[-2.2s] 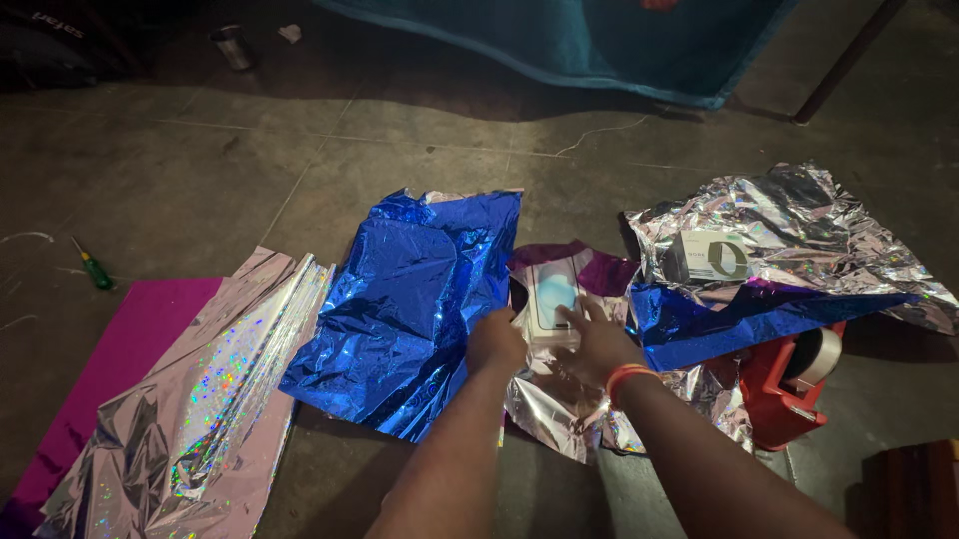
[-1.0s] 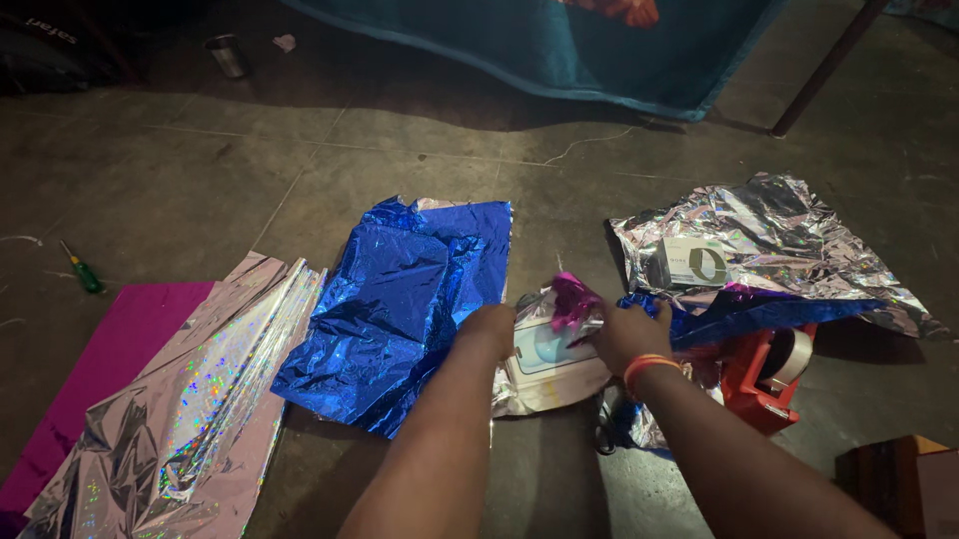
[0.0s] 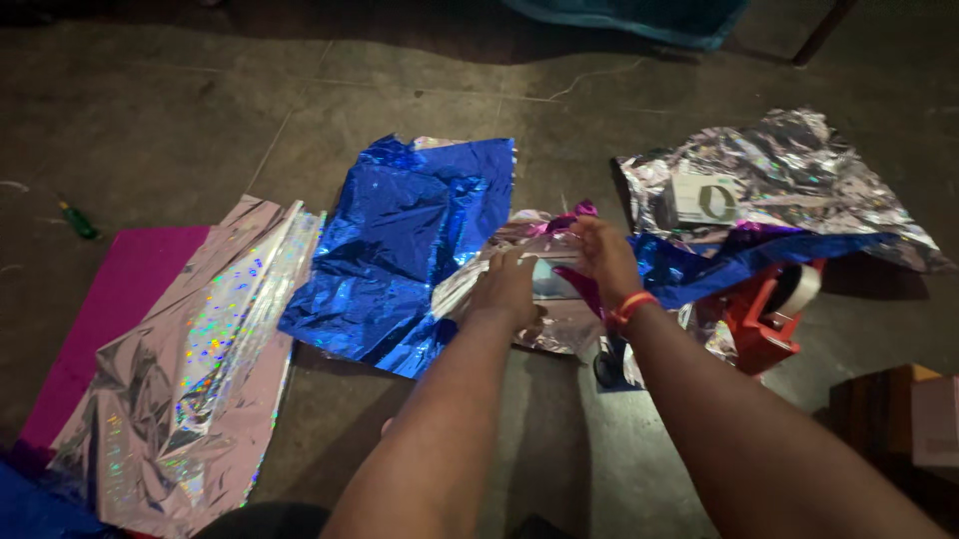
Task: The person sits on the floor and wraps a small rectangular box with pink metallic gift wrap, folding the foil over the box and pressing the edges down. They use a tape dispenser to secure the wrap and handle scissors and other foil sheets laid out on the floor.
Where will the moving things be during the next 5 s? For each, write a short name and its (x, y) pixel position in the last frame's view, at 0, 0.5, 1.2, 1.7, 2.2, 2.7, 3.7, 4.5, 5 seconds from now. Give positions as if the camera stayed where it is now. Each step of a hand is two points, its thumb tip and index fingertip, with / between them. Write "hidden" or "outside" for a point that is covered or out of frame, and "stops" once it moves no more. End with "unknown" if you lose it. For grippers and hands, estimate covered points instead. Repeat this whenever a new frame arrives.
white smartphone box: (548, 280) (548, 284) (551, 329) (547, 322) (547, 328) (547, 330) stops
pink and silver metallic gift wrap sheet: (536, 284) (542, 275) (535, 308) (565, 331) (585, 357) (579, 361) (584, 360) (587, 375) (586, 377)
left hand: (543, 316)/(534, 259) (537, 326)/(524, 259) (498, 327)/(533, 286) (553, 325)/(530, 269) (548, 329)/(525, 271) (550, 329)/(526, 269) (548, 332)/(532, 269) (551, 326)/(524, 263) (550, 329)/(523, 263)
right hand: (605, 222)/(585, 219) (563, 289)/(583, 245) (567, 313)/(578, 275) (597, 274)/(617, 286) (647, 304)/(656, 274) (635, 271)/(608, 289) (622, 348)/(621, 347) (620, 312)/(612, 313) (658, 314)/(605, 287)

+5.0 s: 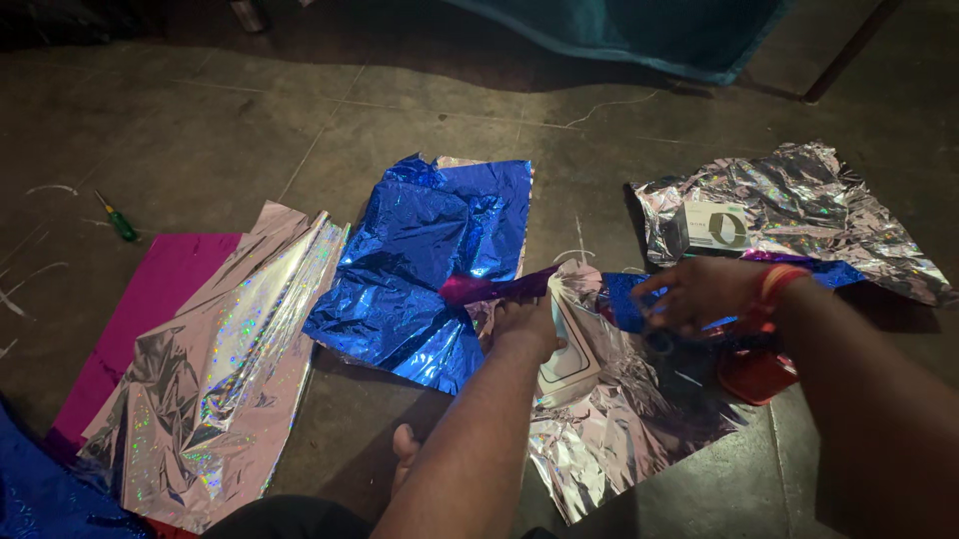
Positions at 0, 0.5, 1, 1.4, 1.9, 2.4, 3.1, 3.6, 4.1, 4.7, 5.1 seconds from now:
white smartphone box: (563, 353) (564, 353) (564, 350) (562, 347) (551, 343) (553, 335) (558, 306) (557, 311) (554, 311) (558, 284) (559, 303)
pink and silver metallic gift wrap sheet: (599, 395) (601, 395) (596, 389) (594, 387) (578, 355) (577, 342) (578, 335) (578, 339) (575, 341) (560, 331) (569, 333)
black-handled scissors: (668, 347) (675, 294) (639, 285) (645, 277) hidden hidden hidden hidden hidden hidden hidden
left hand: (565, 346)/(541, 280) (565, 347)/(541, 283) (565, 342)/(540, 281) (565, 341)/(540, 275) (555, 344)/(537, 272) (549, 338)/(546, 262) (558, 306)/(562, 251) (556, 308)/(554, 245) (555, 311)/(555, 244) (547, 263)/(524, 243) (552, 266)/(522, 233)
right hand: (674, 335)/(621, 306) (677, 296)/(648, 255) (653, 307)/(643, 289) (632, 288)/(640, 274) (566, 279)/(571, 278) (565, 274)/(567, 260) (571, 250)/(565, 242) (561, 272)/(562, 248) (559, 274)/(557, 249) (552, 292)/(557, 234) (552, 296)/(558, 247)

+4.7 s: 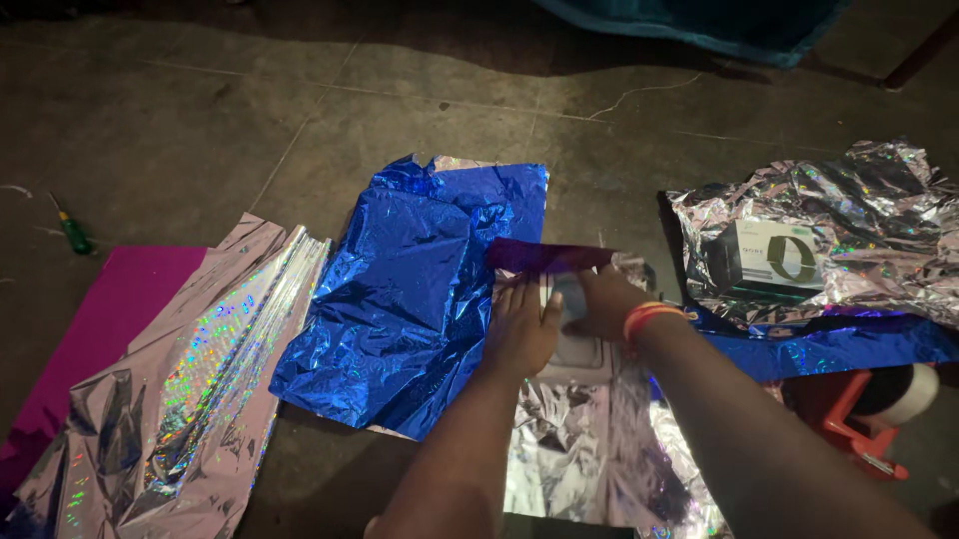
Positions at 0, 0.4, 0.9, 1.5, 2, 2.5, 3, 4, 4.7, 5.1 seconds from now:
white smartphone box: (574, 323) (576, 351) (576, 363) (582, 359) (577, 368) (585, 380) (578, 381) (574, 379) (575, 386) hidden
pink and silver metallic gift wrap sheet: (577, 382) (588, 390) (576, 384) (576, 384) (582, 391) (582, 395) (574, 387) (568, 395) (564, 408) (569, 406)
left hand: (560, 298)/(532, 270) (566, 304)/(528, 262) (593, 376)/(575, 327) (592, 370)/(559, 325) (562, 340)/(533, 284) (557, 356)/(569, 324) (577, 367)/(578, 337) (564, 349)/(569, 329) (574, 379)/(579, 355) (575, 381)/(582, 358)
right hand: (566, 334)/(571, 260) (567, 341)/(573, 279) (596, 287)/(597, 276) (562, 284)/(566, 279) (583, 318)/(586, 302) (612, 312)/(625, 323) (610, 315)/(628, 277) (582, 351)/(581, 335) (611, 347)/(626, 343) (624, 309)/(618, 295)

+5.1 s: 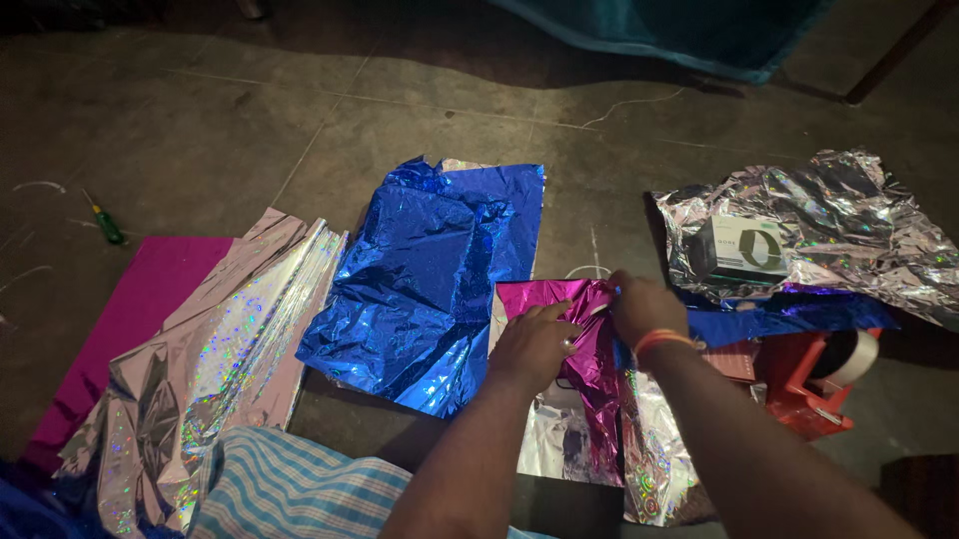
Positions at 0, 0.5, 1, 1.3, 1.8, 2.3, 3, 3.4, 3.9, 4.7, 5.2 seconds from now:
left hand: (573, 354)/(579, 335) (571, 357)/(577, 337) (563, 369)/(566, 343) (576, 374)/(560, 347) (567, 387)/(558, 341) (573, 392)/(565, 343) (578, 388)/(568, 340) (580, 387)/(568, 339) (575, 391)/(564, 342) (563, 392)/(557, 367) (549, 389)/(540, 358)
right hand: (616, 295)/(612, 283) (589, 347)/(602, 326) (580, 361)/(587, 339) (580, 366)/(581, 338) (572, 360)/(580, 336) (578, 362)/(586, 337) (583, 359)/(593, 334) (582, 358)/(592, 333) (607, 382)/(626, 366) (603, 382)/(622, 371) (599, 380)/(607, 376)

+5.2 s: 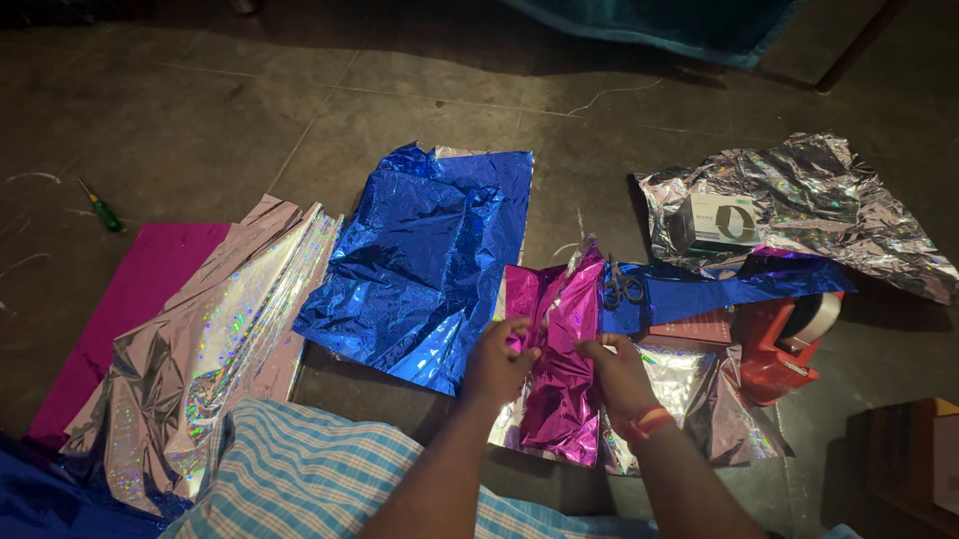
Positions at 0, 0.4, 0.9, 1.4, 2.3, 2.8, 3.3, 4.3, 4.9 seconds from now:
white smartphone box: hidden hidden (603, 390) (578, 358) (600, 392) (555, 354) (580, 350) (561, 333) (576, 351)
pink and silver metallic gift wrap sheet: (551, 356) (569, 370) (599, 408) (571, 365) (587, 376) (566, 367) (583, 380) (565, 345) (563, 360)
left hand: (535, 354)/(527, 326) (553, 351)/(559, 336) (536, 323)/(521, 314) (526, 325)/(512, 324) (527, 424)/(549, 365) (444, 319)/(434, 329) (564, 370)/(543, 324) (526, 209)/(530, 209) (566, 383)/(547, 327)
right hand: (581, 344)/(589, 341) (606, 344)/(596, 343) (634, 362)/(618, 355) (593, 335)/(594, 308) (592, 414)/(599, 356) (623, 371)/(645, 378) (684, 315)/(685, 303) (602, 436)/(622, 423) (608, 363)/(631, 306)

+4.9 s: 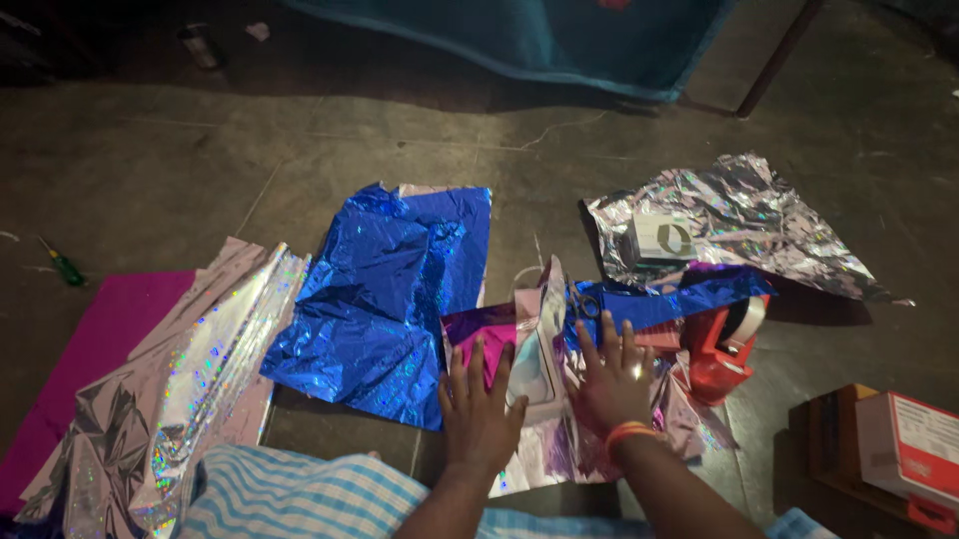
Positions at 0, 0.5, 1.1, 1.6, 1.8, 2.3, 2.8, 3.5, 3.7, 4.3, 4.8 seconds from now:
white smartphone box: (532, 367) (528, 361) (528, 362) (528, 364) (524, 366) (524, 366) (515, 367) (507, 388) (504, 398) (490, 366) (498, 386)
pink and silver metallic gift wrap sheet: (521, 377) (521, 373) (528, 368) (531, 363) (530, 365) (516, 378) (507, 372) (509, 403) (504, 392) (520, 363) (524, 401)
black-handled scissors: (586, 302) (586, 302) (599, 288) (649, 280) (669, 313) (717, 395) (645, 415) stops
left hand: (525, 399)/(503, 346) (527, 391)/(480, 341) (516, 380)/(466, 331) (519, 384)/(469, 332) (503, 373)/(480, 339) (472, 355)/(463, 340) (522, 407)/(495, 377) (504, 390)/(472, 353) (509, 394)/(479, 367) (486, 363)/(477, 346) (457, 331)/(471, 333)
right hand: (565, 376)/(582, 320) (577, 367)/(601, 318) (592, 296)/(585, 282) (586, 287)/(589, 281) (605, 243)/(606, 240) (639, 390)/(649, 392) (546, 391)/(541, 378) (581, 354)/(591, 353) (516, 359)/(552, 296) (542, 304)/(575, 273) (514, 438)/(527, 336)

